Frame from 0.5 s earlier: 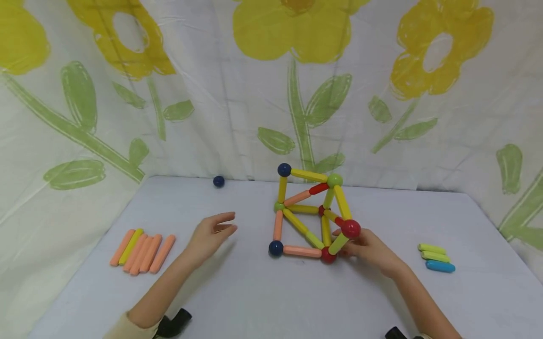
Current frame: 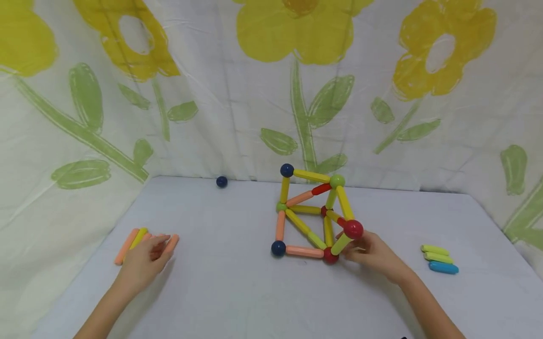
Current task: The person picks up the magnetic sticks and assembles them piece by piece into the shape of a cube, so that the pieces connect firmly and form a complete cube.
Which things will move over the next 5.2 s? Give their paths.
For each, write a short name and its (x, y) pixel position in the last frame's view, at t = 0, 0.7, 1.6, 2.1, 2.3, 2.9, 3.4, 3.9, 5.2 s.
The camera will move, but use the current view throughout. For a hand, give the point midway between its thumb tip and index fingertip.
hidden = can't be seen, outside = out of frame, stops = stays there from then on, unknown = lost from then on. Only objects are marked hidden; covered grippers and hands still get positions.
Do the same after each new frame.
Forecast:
long pink magnetic stick: (168, 250) (192, 253) (277, 230) stops
dark blue magnetic ball: (221, 182) (221, 182) (221, 182) (221, 182) (221, 182) (221, 181) (236, 194) (249, 204) (283, 216)
left hand: (168, 244) (191, 247) (274, 231) (273, 224) (257, 198) (224, 178) (230, 193) (248, 203) (281, 217)
right hand: (336, 245) (331, 259) stops

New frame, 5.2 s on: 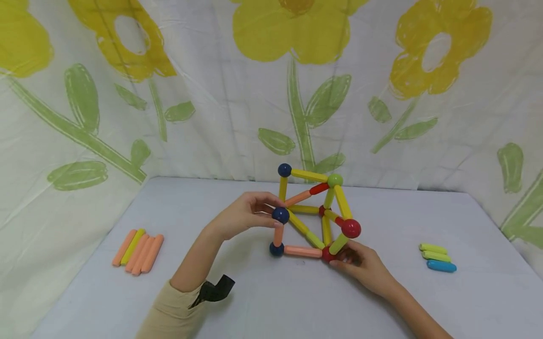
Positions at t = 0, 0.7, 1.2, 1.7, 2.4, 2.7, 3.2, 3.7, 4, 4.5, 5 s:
long pink magnetic stick: (153, 253) (153, 253) (153, 253) (152, 255) (168, 256) (185, 245) (262, 209) (280, 194) stops
left hand: (279, 217) (258, 207) (182, 229) (160, 240) (169, 249) (184, 238) (254, 205) (272, 191) (267, 176) (275, 170) (274, 173)

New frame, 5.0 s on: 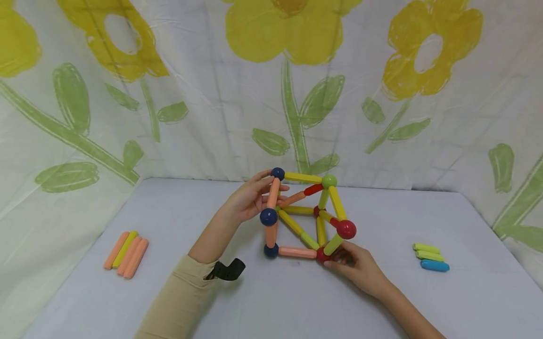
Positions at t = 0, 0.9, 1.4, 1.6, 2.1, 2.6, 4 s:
long pink magnetic stick: (116, 250) (116, 250) (116, 250) (118, 243) (130, 244) (141, 230) (291, 243)
short lime green magnetic stick: (427, 249) (427, 249) (427, 249) (427, 245) (428, 246) (422, 231) (331, 236)
left hand: (269, 173) (186, 212) (115, 235) (119, 241) (133, 242) (148, 224) (300, 249)
right hand: (324, 259) (379, 229) (409, 238) (410, 240) (417, 241) (412, 227) (319, 238)

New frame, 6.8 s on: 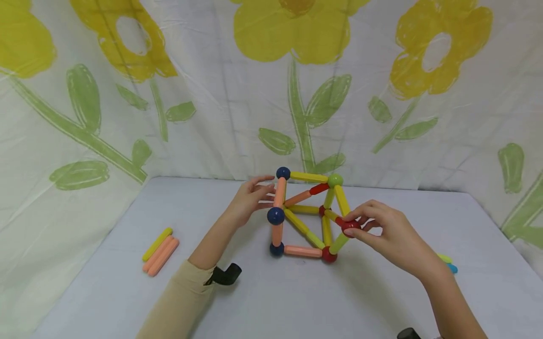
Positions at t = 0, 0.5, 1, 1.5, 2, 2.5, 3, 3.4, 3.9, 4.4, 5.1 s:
long pink magnetic stick: (164, 257) (164, 257) (164, 257) (164, 257) (171, 253) (195, 249) (276, 193) (298, 197) (315, 220) stops
left hand: (270, 181) (280, 168) (267, 173) (187, 217) (171, 250) (199, 242) (272, 193) (298, 201) (314, 225) (313, 224) (162, 223)
right hand: (341, 232) (341, 232) (340, 231) (342, 230) (347, 229) (347, 229) (347, 229) (347, 229) (344, 229) (343, 228) (419, 236)

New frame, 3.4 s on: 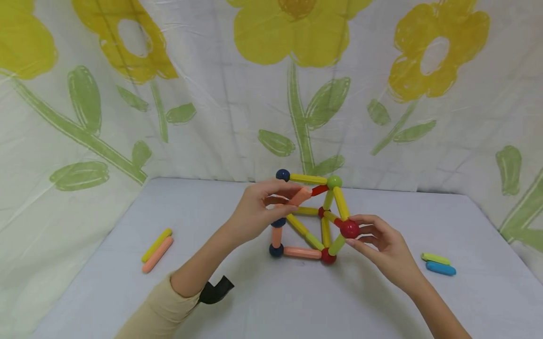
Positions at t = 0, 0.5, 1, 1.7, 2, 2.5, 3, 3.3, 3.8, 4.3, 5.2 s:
long pink magnetic stick: (297, 199) (314, 221) (313, 223) stops
long yellow magnetic stick: (157, 245) (157, 245) (157, 245) (157, 245) (157, 245) (157, 244) (165, 227) (196, 215) (264, 209) (293, 214) (295, 218)
short lime green magnetic stick: (436, 258) (436, 258) (436, 258) (436, 258) (436, 258) (433, 257) (429, 242) (398, 223) (347, 214) (334, 213) (339, 208)
left hand: (298, 202) (313, 226) (313, 225) (162, 224) (144, 243) (151, 247) (158, 231) (190, 213) (253, 210) (282, 213) (286, 222)
right hand: (346, 230) (343, 230) (342, 229) (417, 237) (432, 245) (434, 255) (430, 242) (401, 225) (348, 219) (334, 217) (336, 210)

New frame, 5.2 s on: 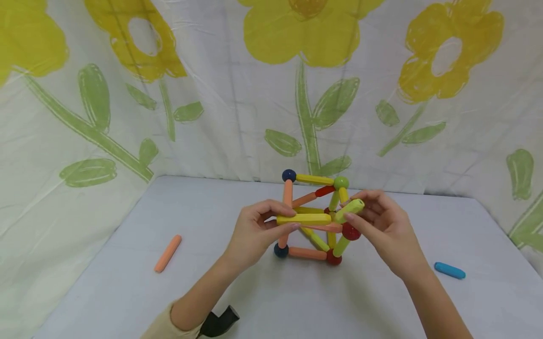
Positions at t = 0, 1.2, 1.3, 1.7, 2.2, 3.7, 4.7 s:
long yellow magnetic stick: (304, 219) (307, 194) (307, 193) (308, 199) (304, 201) stops
short lime green magnetic stick: (350, 210) (330, 168) (329, 166) (330, 181) (329, 186) (326, 190) (326, 190)
long pink magnetic stick: (168, 253) (168, 253) (168, 253) (168, 253) (168, 253) hidden (204, 247)
short blue magnetic stick: (450, 270) (450, 270) (450, 270) (450, 270) (450, 270) (450, 270) (412, 255)
left hand: (293, 223) (302, 204) (303, 202) (305, 204) (300, 206) (182, 226) (206, 246)
right hand: (344, 211) (339, 165) (342, 166) (340, 179) (340, 177) (429, 247) (406, 256)

